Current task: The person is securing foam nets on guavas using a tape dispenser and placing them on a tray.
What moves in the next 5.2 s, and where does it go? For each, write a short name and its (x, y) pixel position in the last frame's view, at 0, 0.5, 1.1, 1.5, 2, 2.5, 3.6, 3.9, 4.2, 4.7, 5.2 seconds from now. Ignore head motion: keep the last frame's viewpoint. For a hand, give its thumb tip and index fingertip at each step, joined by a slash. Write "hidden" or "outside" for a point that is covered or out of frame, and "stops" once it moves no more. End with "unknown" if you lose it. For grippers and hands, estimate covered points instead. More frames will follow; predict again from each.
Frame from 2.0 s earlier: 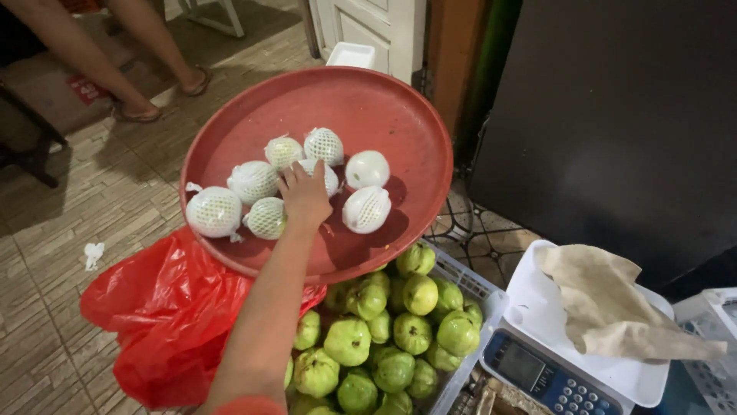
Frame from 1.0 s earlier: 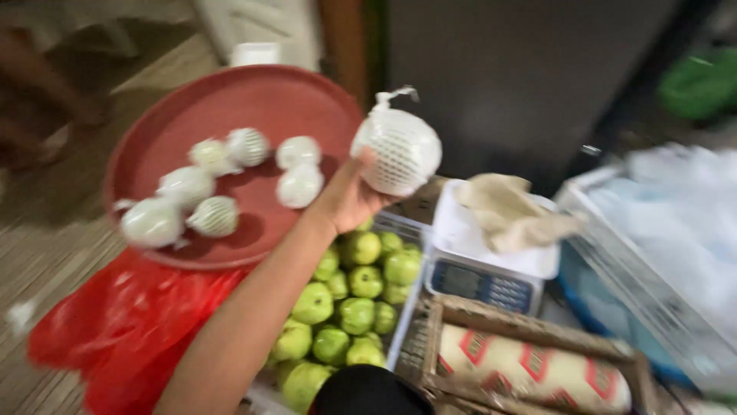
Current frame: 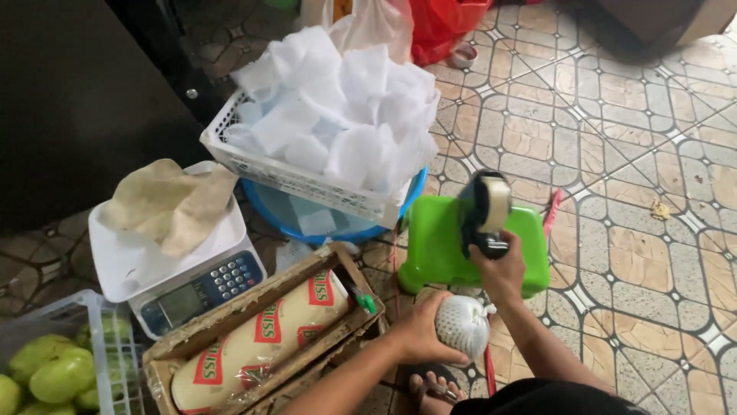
guava in white foam net: (462, 326) (484, 276) (478, 269) (429, 308) (407, 291) (407, 284) (397, 284) (400, 280) (400, 275) (407, 269) (409, 257)
left hand: (463, 361)/(450, 295) (483, 313)/(475, 252) (475, 306)/(467, 249) (439, 347)/(424, 285) (423, 326)/(392, 266) (425, 330)/(394, 254) (380, 259)/(388, 248) (385, 258)/(383, 246) (383, 259)/(377, 245) (395, 262)/(389, 252) (415, 267)/(375, 240)
right hand: (471, 248)/(499, 232) (478, 227)/(473, 223) (474, 224)/(474, 230) (464, 243)/(462, 248) (460, 249)/(457, 251) (473, 259)/(459, 270) (406, 310)/(421, 223) (405, 310)/(425, 225) (402, 302)/(428, 226) (407, 293)/(439, 226) (406, 290)/(452, 224)

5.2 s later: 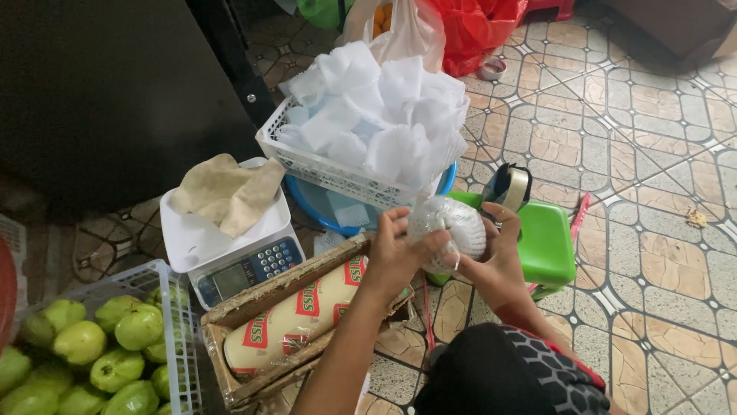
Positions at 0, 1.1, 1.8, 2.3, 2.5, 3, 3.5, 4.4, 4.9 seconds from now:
guava in white foam net: (447, 233) (433, 229) (427, 224) (428, 228) (433, 231) (439, 234) (424, 227) (471, 238) (494, 285)
left hand: (454, 235)/(416, 217) (443, 220)/(407, 206) (428, 210)/(407, 201) (428, 215)/(407, 207) (429, 216)/(412, 205) (419, 218)/(420, 205) (418, 214)/(400, 202) (481, 274)/(447, 211) (500, 312)/(484, 259)
right hand: (443, 261)/(486, 208) (455, 220)/(442, 221) (446, 221)/(450, 231) (442, 227)/(480, 233) (439, 233)/(488, 234) (470, 226)/(473, 225) (457, 253)/(460, 219) (491, 276)/(457, 229) (525, 229)/(515, 231)

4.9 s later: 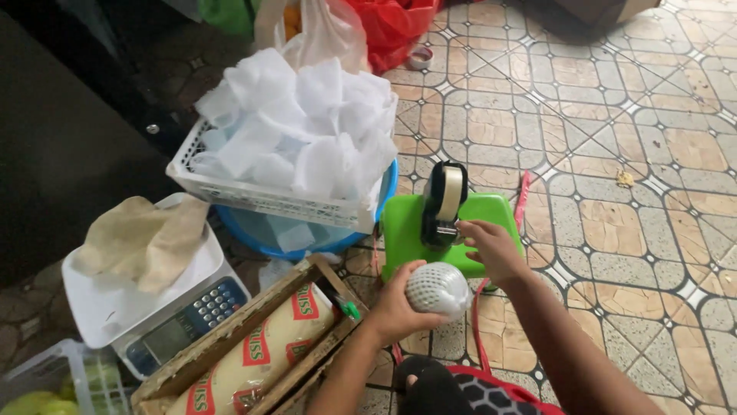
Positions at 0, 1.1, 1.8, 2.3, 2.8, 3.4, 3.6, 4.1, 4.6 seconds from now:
guava in white foam net: (438, 292) (464, 255) (444, 279) (409, 296) (397, 293) (389, 289) (391, 288) (393, 266) (386, 253)
black tape dispenser: (444, 205) (444, 205) (444, 205) (444, 205) (435, 203) (417, 207) (410, 204) stops
left hand: (446, 321)/(426, 263) (468, 281)/(442, 239) (458, 303)/(435, 261) (419, 318)/(397, 274) (407, 314)/(382, 271) (399, 311)/(376, 269) (400, 308)/(376, 266) (387, 281)/(389, 246) (391, 268)/(375, 234)
right hand: (462, 224)/(455, 226) (447, 216)/(449, 219) (455, 227)/(454, 235) (450, 242)/(443, 246) (457, 243)/(454, 254) (460, 231)/(454, 242) (454, 232)/(452, 246) (453, 229)/(447, 241) (459, 229)/(456, 240)

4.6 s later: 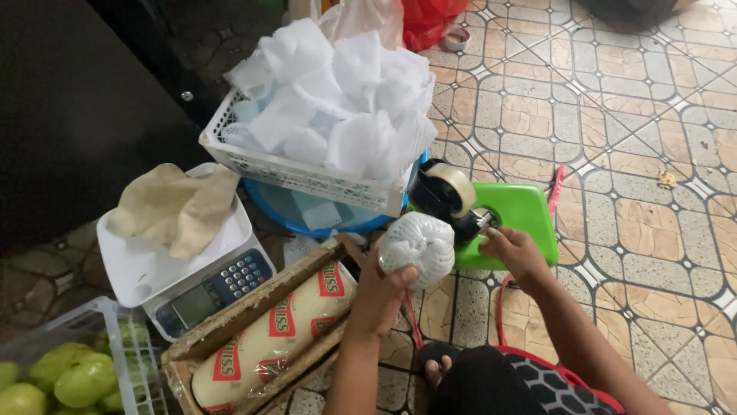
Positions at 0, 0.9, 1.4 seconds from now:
guava in white foam net: (417, 249) (407, 236) (411, 242)
left hand: (423, 266)/(405, 228) (431, 259)/(376, 215) (427, 247)/(386, 218)
right hand: (490, 228)/(484, 240) (431, 241)/(431, 265) (433, 234)/(432, 268)

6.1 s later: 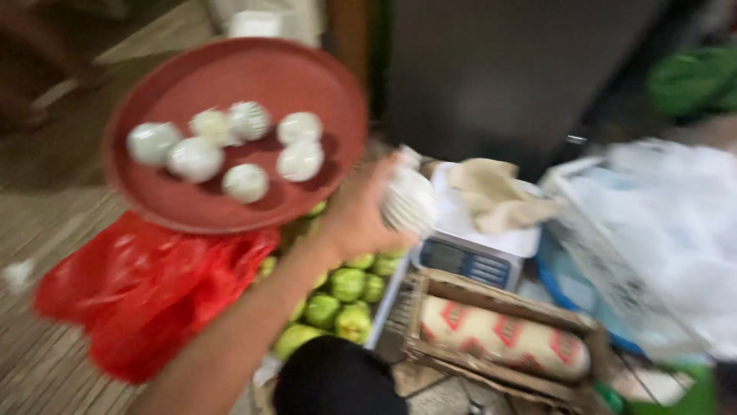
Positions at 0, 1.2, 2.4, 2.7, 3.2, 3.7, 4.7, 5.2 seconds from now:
guava in white foam net: (408, 202) outside outside outside outside outside outside outside
left hand: (418, 241)/(403, 152) (730, 361)/(679, 325) outside outside outside outside outside outside/(728, 414)
right hand: (700, 391)/(696, 370) (713, 397)/outside outside outside outside outside outside outside

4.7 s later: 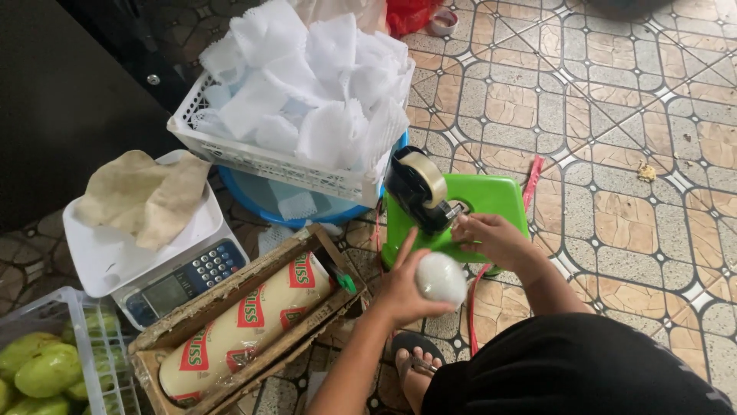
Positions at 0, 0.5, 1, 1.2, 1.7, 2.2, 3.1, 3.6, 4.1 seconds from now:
guava in white foam net: (440, 280) (397, 265) (352, 258) (342, 252) (306, 257) (302, 258) (299, 262) (303, 261) (279, 270)
left hand: (460, 315)/(433, 256) (402, 286)/(381, 242) (345, 282)/(321, 231) (338, 276)/(303, 228) (298, 278)/(267, 235) (294, 271)/(267, 241) (306, 273)/(267, 244) (301, 279)/(267, 240) (299, 299)/(240, 245)
right hand: (460, 221)/(452, 231) (461, 216)/(453, 223) (491, 199)/(485, 218) (454, 206)/(454, 221) (322, 309)/(283, 260) (332, 265)/(302, 216) (334, 270)/(299, 228) (324, 275)/(319, 227) (346, 251)/(318, 228)

